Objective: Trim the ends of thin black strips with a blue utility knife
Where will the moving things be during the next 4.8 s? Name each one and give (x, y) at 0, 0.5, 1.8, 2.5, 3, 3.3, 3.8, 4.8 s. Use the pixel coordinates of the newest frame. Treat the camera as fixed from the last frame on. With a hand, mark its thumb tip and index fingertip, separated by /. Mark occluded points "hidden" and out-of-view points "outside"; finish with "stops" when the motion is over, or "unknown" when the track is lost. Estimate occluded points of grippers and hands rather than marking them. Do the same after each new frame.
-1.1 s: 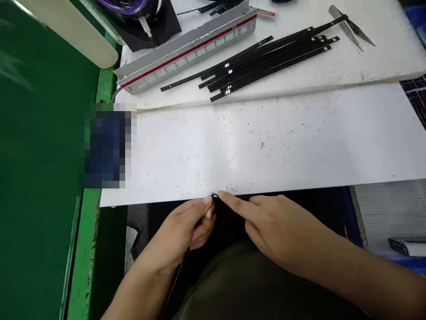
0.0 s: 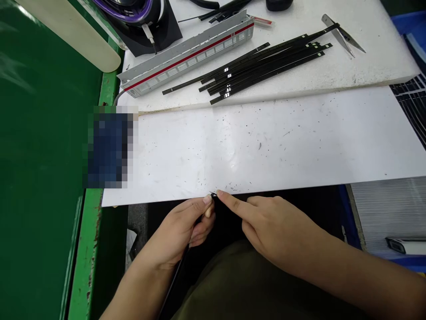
thin black strip: (185, 253) (187, 252) (184, 263) (184, 262) (184, 261) (184, 261) (186, 261) (187, 259)

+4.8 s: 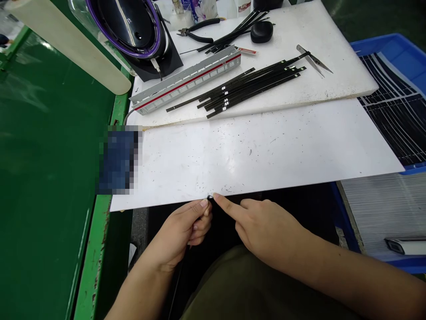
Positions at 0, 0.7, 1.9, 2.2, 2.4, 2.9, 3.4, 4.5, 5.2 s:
right hand: (242, 219)/(216, 196) (241, 218)/(216, 195) (243, 219)/(219, 195) (242, 221)/(217, 195) (242, 223)/(217, 196) (243, 212)/(219, 188) (241, 215)/(215, 193) (244, 211)/(219, 188) (241, 216)/(214, 195)

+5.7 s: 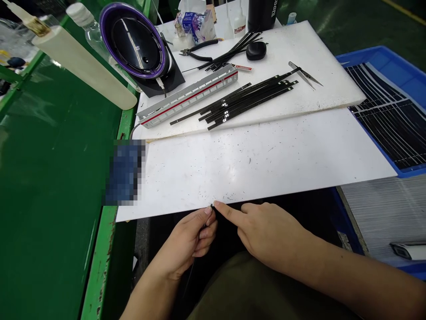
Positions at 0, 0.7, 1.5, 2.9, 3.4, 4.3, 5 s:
thin black strip: (194, 261) (193, 261) (193, 261) (193, 258) (196, 240) (199, 232) (194, 250)
blue utility knife: hidden hidden hidden (242, 214) (253, 198) (267, 163) (265, 160)
left hand: (212, 207)/(209, 225) (213, 207)/(207, 224) (214, 208)/(207, 224) (212, 206)/(206, 225) (204, 211)/(201, 236) (208, 190)/(227, 199) (204, 203)/(220, 217)
right hand: (243, 224)/(217, 204) (243, 222)/(218, 201) (243, 226)/(216, 204) (244, 228)/(217, 205) (263, 212)/(236, 176) (266, 171)/(256, 165) (270, 160)/(260, 142)

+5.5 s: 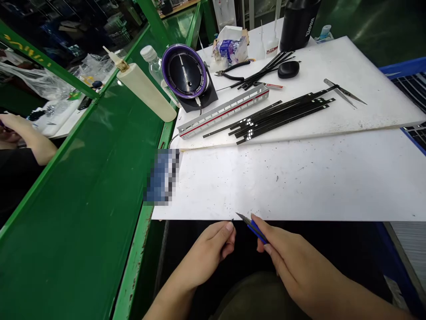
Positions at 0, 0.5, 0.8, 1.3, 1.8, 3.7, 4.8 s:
thin black strip: (220, 262) (216, 269) (217, 269) (217, 269) (216, 271) (219, 245) (221, 236)
blue utility knife: (261, 236) (262, 232) (263, 233) (263, 232) (268, 235) (338, 167) (286, 177)
left hand: (234, 221)/(233, 244) (233, 219)/(233, 237) (234, 220)/(234, 237) (234, 220)/(234, 238) (234, 219)/(233, 238) (230, 216)/(241, 238) (226, 212)/(233, 213)
right hand: (269, 247)/(247, 217) (270, 246)/(244, 219) (276, 248)/(244, 221) (276, 248)/(245, 221) (280, 251)/(247, 222) (341, 176)/(355, 140) (292, 182)/(277, 178)

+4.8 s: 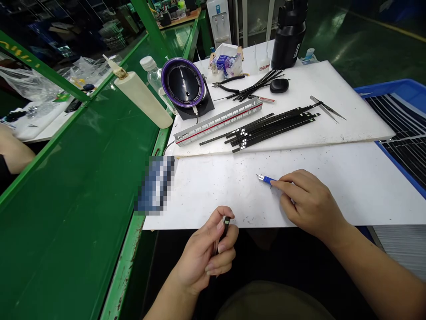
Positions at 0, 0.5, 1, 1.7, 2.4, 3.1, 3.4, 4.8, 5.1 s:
thin black strip: (218, 244) (215, 241) (220, 230) (218, 258) (219, 248) (211, 247) (218, 244) (204, 251) (228, 222)
blue utility knife: (280, 185) (285, 188) (290, 190) stops
left hand: (223, 219)/(230, 220) (218, 216)/(224, 214) (223, 203)/(228, 200) (219, 199)/(232, 192) (212, 191)/(214, 180) (204, 195)/(207, 177) (200, 204)/(208, 180) (183, 222)/(204, 209) unknown
right hand: (286, 189)/(271, 185) (294, 202)/(278, 198) (242, 286)/(239, 279) (222, 292)/(218, 287) (218, 265)/(204, 268) unknown

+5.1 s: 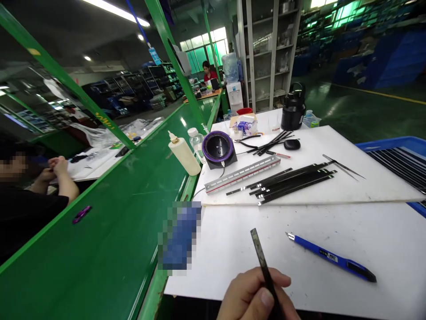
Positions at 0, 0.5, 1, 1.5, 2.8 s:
thin black strip: (283, 295) (296, 262) (304, 239) (307, 237) outside
gray model train shell with red stripe: (242, 175) (242, 175) (242, 175) (246, 170) (308, 232)

